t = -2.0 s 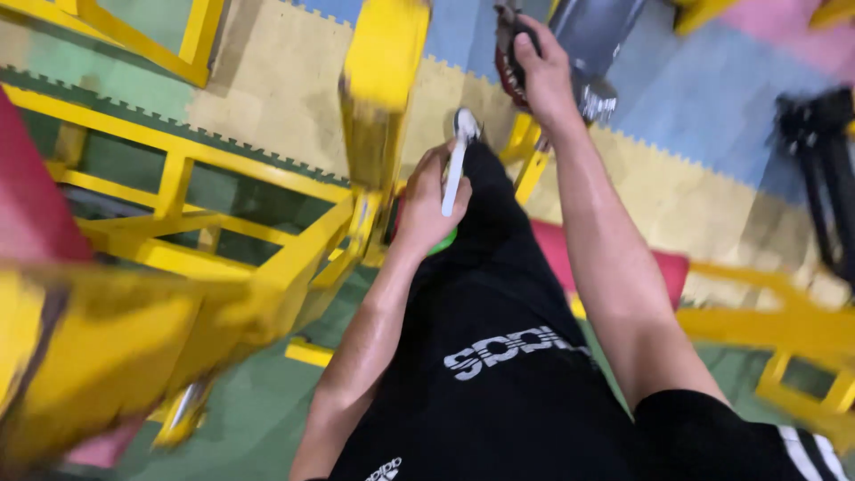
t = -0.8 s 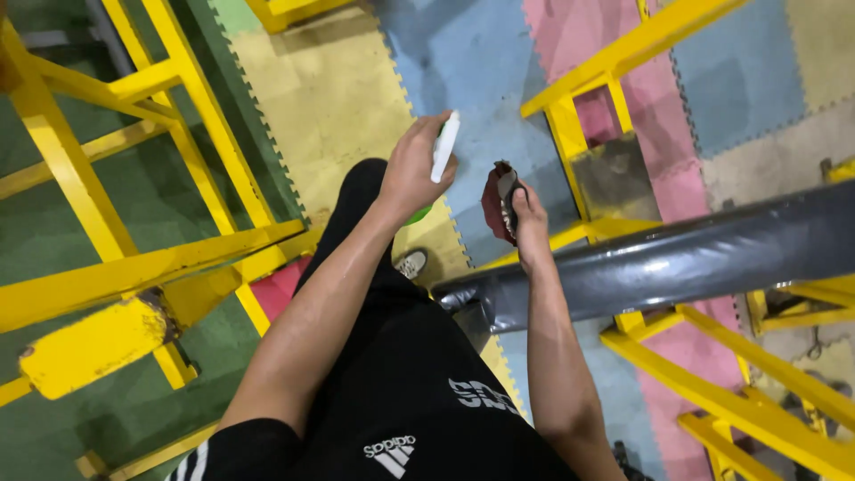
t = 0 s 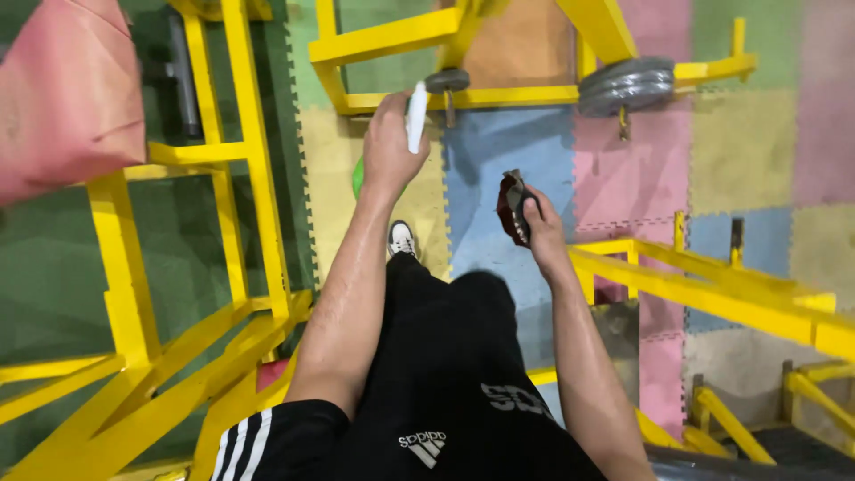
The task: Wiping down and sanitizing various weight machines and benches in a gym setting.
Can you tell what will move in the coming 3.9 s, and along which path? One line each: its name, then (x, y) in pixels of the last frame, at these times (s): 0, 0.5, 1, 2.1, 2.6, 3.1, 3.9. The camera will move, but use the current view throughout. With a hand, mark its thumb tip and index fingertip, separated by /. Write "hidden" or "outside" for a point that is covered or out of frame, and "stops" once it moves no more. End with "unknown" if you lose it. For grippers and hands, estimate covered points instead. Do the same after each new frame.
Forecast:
green spray bottle with white nozzle: (398, 140) (434, 78) (417, 53) (321, 72) (315, 76) (294, 77) (279, 77)
dark cleaning cloth: (514, 208) (502, 120) (452, 73) (339, 31) (319, 54) (418, 27) (341, 102)
left hand: (414, 125)/(411, 92) (444, 56)/(446, 42) (421, 37)/(405, 11) (327, 68)/(317, 42) (319, 74)/(310, 49) (301, 76)/(283, 45) (285, 74)/(263, 56)
right hand: (528, 201)/(523, 189) (511, 101)/(504, 100) (454, 72)/(448, 71) (347, 53)/(327, 28) (313, 60)/(317, 47) (406, 24)/(420, 28) (339, 107)/(343, 106)

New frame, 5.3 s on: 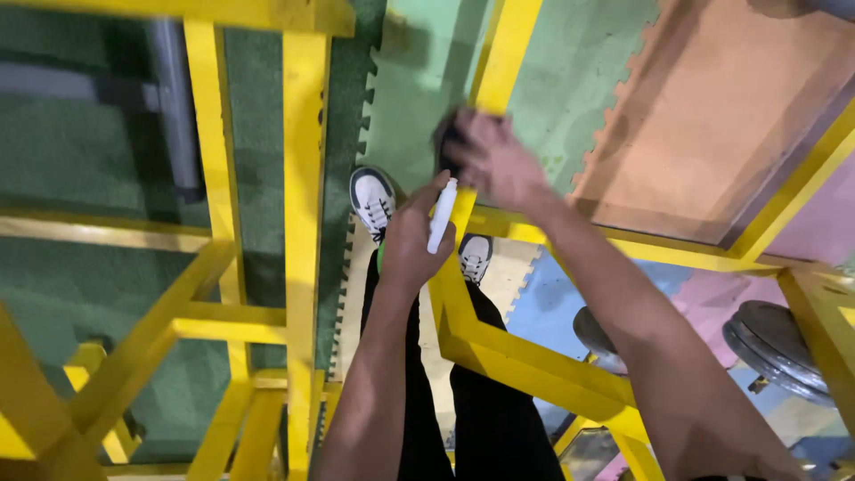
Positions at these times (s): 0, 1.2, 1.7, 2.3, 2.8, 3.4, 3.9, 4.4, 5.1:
green spray bottle with white nozzle: (425, 230) (437, 134) (427, 191) (406, 307) (413, 364) (402, 451) (415, 438) (455, 451) (518, 467)
dark cleaning cloth: (458, 143) (489, 77) (495, 70) (455, 157) (422, 303) (461, 326) (427, 251) (580, 389) (632, 408)
left hand: (443, 224)/(444, 174) (465, 122)/(462, 76) (443, 188)/(441, 138) (410, 295)/(390, 264) (420, 358)/(407, 327) (409, 444)/(408, 416) (423, 434)/(422, 406) (464, 445)/(464, 422) (532, 460)/(536, 439)
right hand: (462, 179)/(451, 144) (469, 109)/(476, 70) (466, 108)/(467, 80) (466, 188)/(443, 167) (425, 324)/(413, 305) (467, 368)/(466, 351) (428, 270)/(416, 248) (578, 411)/(539, 387) (611, 422)/(591, 403)

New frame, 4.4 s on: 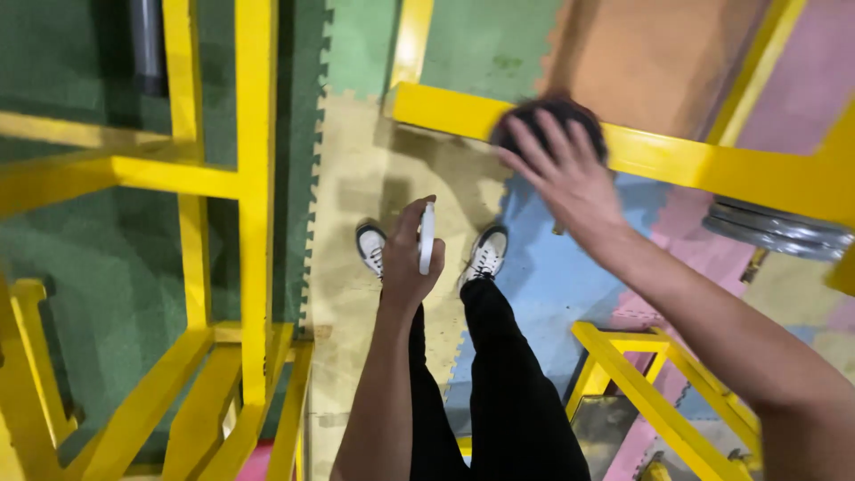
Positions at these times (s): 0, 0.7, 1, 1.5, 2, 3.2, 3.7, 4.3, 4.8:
green spray bottle with white nozzle: (422, 243) (494, 253) (523, 258) (502, 272) (496, 268) (464, 243) (453, 218) (435, 207) (453, 218)
dark cleaning cloth: (549, 131) (605, 136) (597, 191) (569, 186) (563, 208) (493, 206) (500, 138) (494, 135) (442, 131)
left hand: (432, 241)/(429, 197) (509, 248)/(509, 204) (532, 249)/(531, 214) (513, 262)/(511, 230) (503, 261)/(504, 228) (473, 240)/(466, 207) (468, 208)/(457, 181) (450, 192)/(436, 170) (473, 205)/(451, 179)
right hand: (552, 174)/(506, 138) (588, 177)/(561, 133) (600, 231)/(564, 211) (545, 221)/(553, 219) (553, 215)/(580, 196) (511, 220)/(492, 195) (491, 134)/(499, 122) (485, 145)/(480, 125) (440, 145)/(426, 134)

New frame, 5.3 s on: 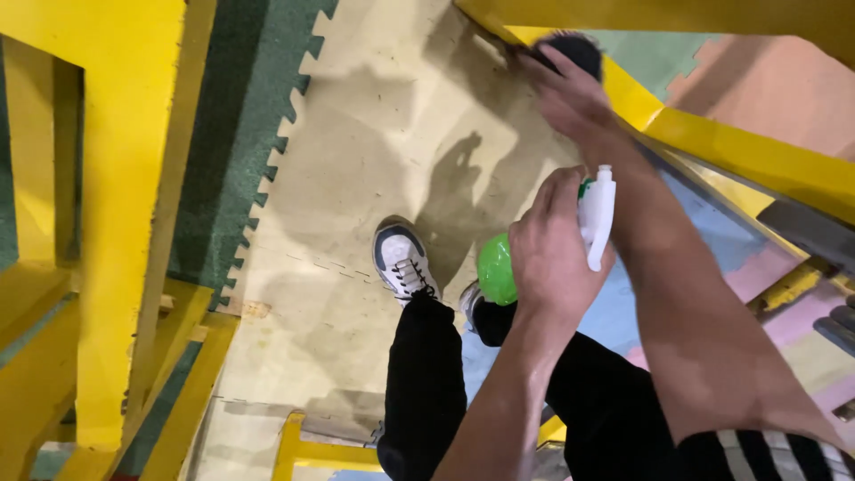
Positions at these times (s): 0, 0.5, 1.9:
green spray bottle with white nozzle: (549, 240) (572, 277) outside
dark cleaning cloth: (566, 61) (658, 117) outside
left hand: (600, 235)/(579, 171) (608, 266)/(604, 213) outside
right hand: (556, 88)/(539, 64) (629, 152)/(627, 132) outside

